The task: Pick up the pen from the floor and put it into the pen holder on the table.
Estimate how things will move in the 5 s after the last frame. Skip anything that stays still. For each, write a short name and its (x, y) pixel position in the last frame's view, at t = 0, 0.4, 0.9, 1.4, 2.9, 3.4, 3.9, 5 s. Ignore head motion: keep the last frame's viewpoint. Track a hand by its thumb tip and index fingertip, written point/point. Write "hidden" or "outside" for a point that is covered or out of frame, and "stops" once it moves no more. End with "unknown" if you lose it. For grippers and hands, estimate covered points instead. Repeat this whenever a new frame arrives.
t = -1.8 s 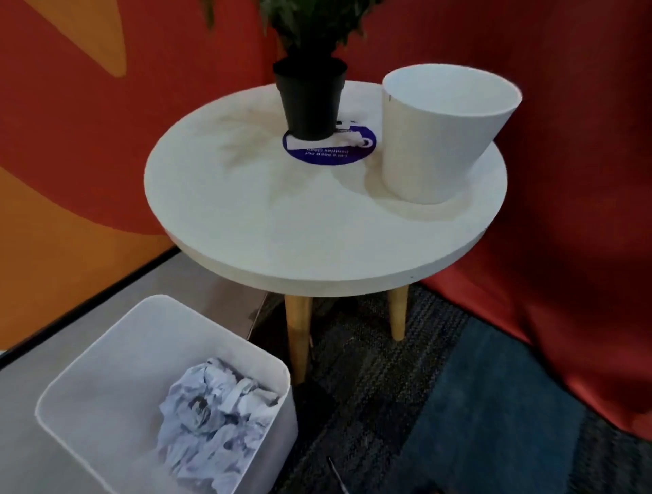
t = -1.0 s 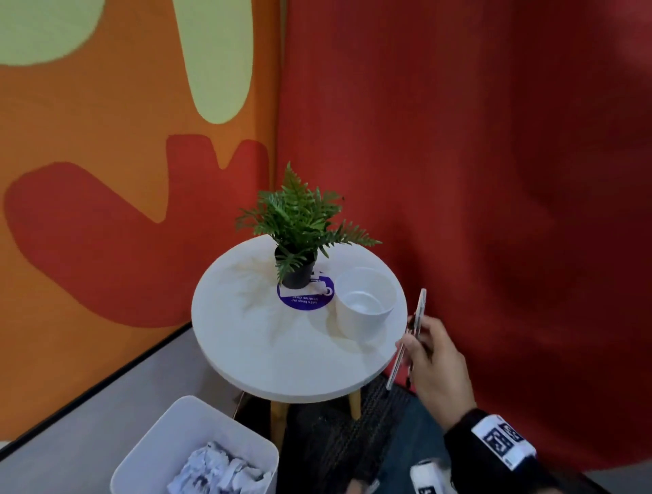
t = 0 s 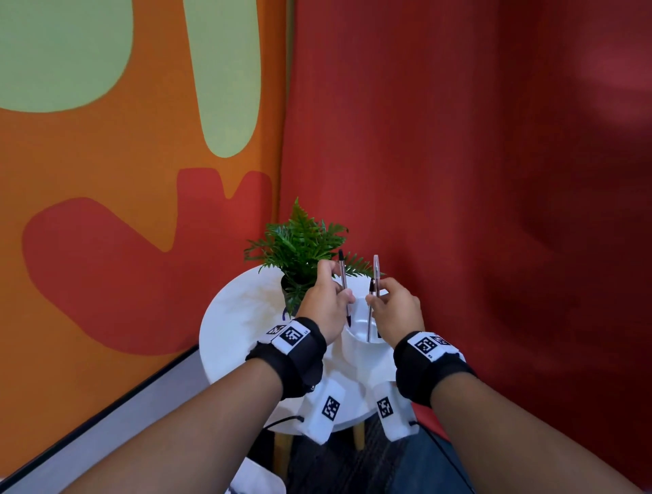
pair of clear ballpoint pens: (374, 298) (386, 295) (391, 293) (391, 297) (362, 306) stops
clear pen with black cap: (344, 288) (348, 291) (367, 276) (366, 314) hidden hidden hidden hidden
left hand: (348, 290)/(344, 272) (350, 285)/(353, 259) (373, 284)/(370, 287) (368, 310)/(363, 304) (405, 433)/(423, 436) outside outside outside
right hand: (369, 296)/(370, 290) (387, 293)/(383, 290) (391, 290)/(390, 289) (387, 298)/(385, 294) (420, 389)/(429, 388) outside outside outside

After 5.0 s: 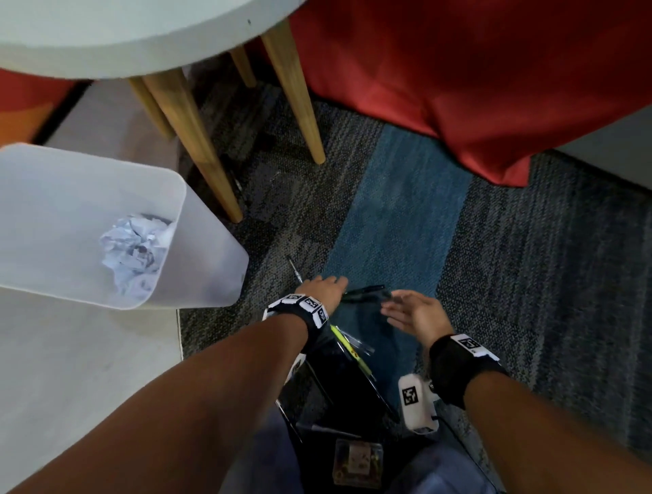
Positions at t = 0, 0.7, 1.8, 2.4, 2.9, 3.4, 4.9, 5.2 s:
black-capped ballpoint pen: (351, 292) (323, 59) outside outside hidden hidden hidden hidden
lime green pen and black pen bunch: (354, 353) (354, 353) (354, 353) (354, 353) (354, 353) (354, 353) (361, 346) (367, 342)
silver-grey pen: (356, 342) hidden hidden hidden hidden hidden (331, 339) (322, 328)
left hand: (325, 296)/(339, 286) (345, 80)/(326, 82) outside outside outside (363, 230)/(367, 220) (312, 349)/(314, 338) (304, 347)/(306, 335)
right hand: (401, 296)/(389, 296) (383, 8)/(379, 9) outside outside outside (370, 216)/(378, 199) (359, 363)/(369, 354) (376, 358)/(379, 349)

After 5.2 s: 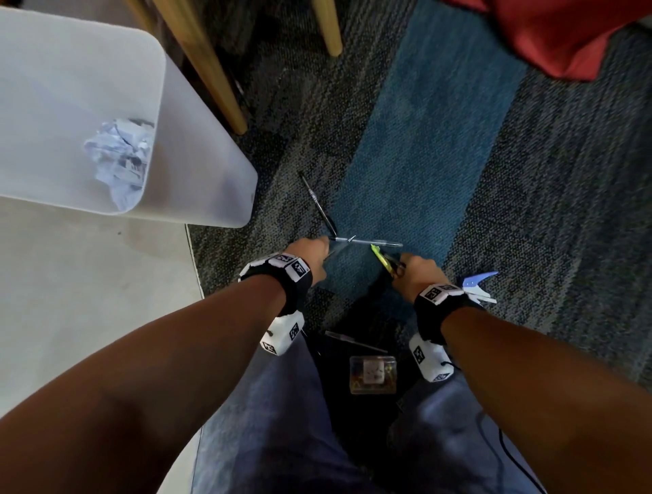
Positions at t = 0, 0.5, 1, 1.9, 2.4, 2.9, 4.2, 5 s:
lime green pen and black pen bunch: (387, 263) (410, 195) hidden hidden hidden hidden hidden hidden
silver-grey pen: (339, 249) (362, 156) hidden hidden hidden hidden hidden hidden
left hand: (320, 268)/(322, 256) (358, 186)/(361, 164) unknown
right hand: (395, 279)/(399, 271) (406, 191)/(392, 185) unknown

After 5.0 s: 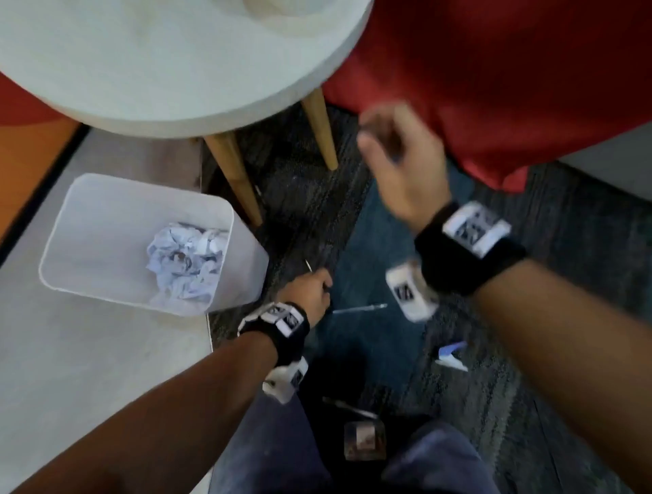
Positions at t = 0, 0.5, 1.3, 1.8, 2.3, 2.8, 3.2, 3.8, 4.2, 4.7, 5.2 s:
black pen: (312, 272) (312, 272) (316, 292) (334, 292) outside outside outside hidden hidden hidden hidden
clear pen with translucent cap: (360, 309) (360, 318) (361, 334) (383, 307) (436, 25) outside outside hidden hidden hidden hidden
pen with thick black cap: hidden hidden hidden hidden hidden hidden hidden hidden (314, 404) (314, 404) (321, 374)
translucent ballpoint pen: (350, 407) (350, 407) (350, 407) (350, 407) (350, 407) (350, 407) (350, 407) (350, 407) (350, 407) (350, 407) (336, 399)

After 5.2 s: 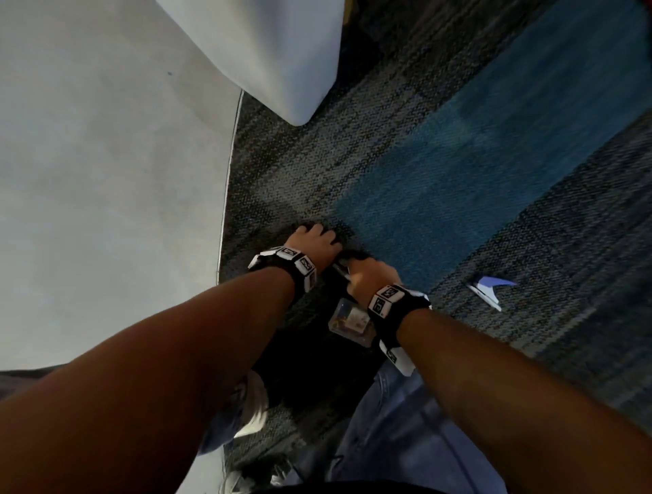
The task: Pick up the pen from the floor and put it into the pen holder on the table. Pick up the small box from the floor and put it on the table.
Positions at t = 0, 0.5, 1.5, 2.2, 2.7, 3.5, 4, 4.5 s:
pen with thick black cap: (347, 228) (375, 194) hidden hidden hidden hidden hidden hidden
translucent ballpoint pen: (342, 271) (401, 203) hidden hidden hidden hidden hidden hidden
small clear box of pins: (352, 322) (352, 322) (352, 322) (352, 322) (352, 322) (360, 325) (360, 320) (471, 148)
small blue and white stapler: (490, 291) (490, 291) (490, 291) (490, 291) (490, 291) (479, 284) (470, 257) outside
left hand: (323, 258)/(335, 244) (355, 215)/(381, 181) unknown
right hand: (346, 272)/(349, 269) (399, 205)/(401, 158) unknown

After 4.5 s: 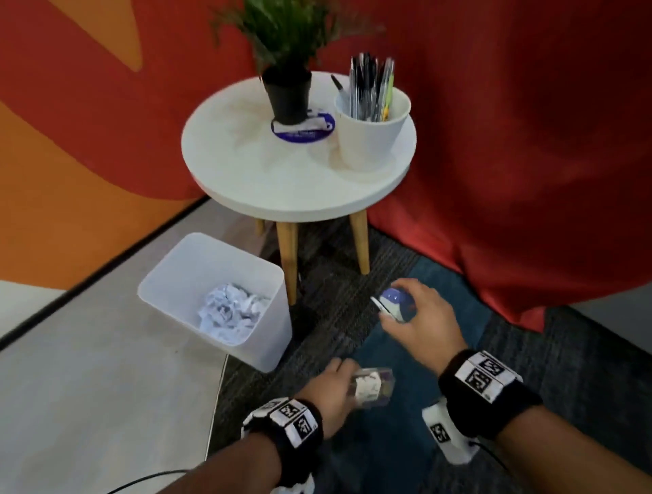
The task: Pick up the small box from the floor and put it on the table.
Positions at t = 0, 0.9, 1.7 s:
small clear box of pins: (370, 387) (285, 176) (293, 175)
small blue and white stapler: (394, 304) (326, 171) (329, 164)
left hand: (357, 395)/(358, 367) (282, 173)/(259, 155) (275, 187)/(277, 164)
right hand: (382, 318)/(389, 289) (325, 180)/(330, 148) (336, 183)/(330, 158)

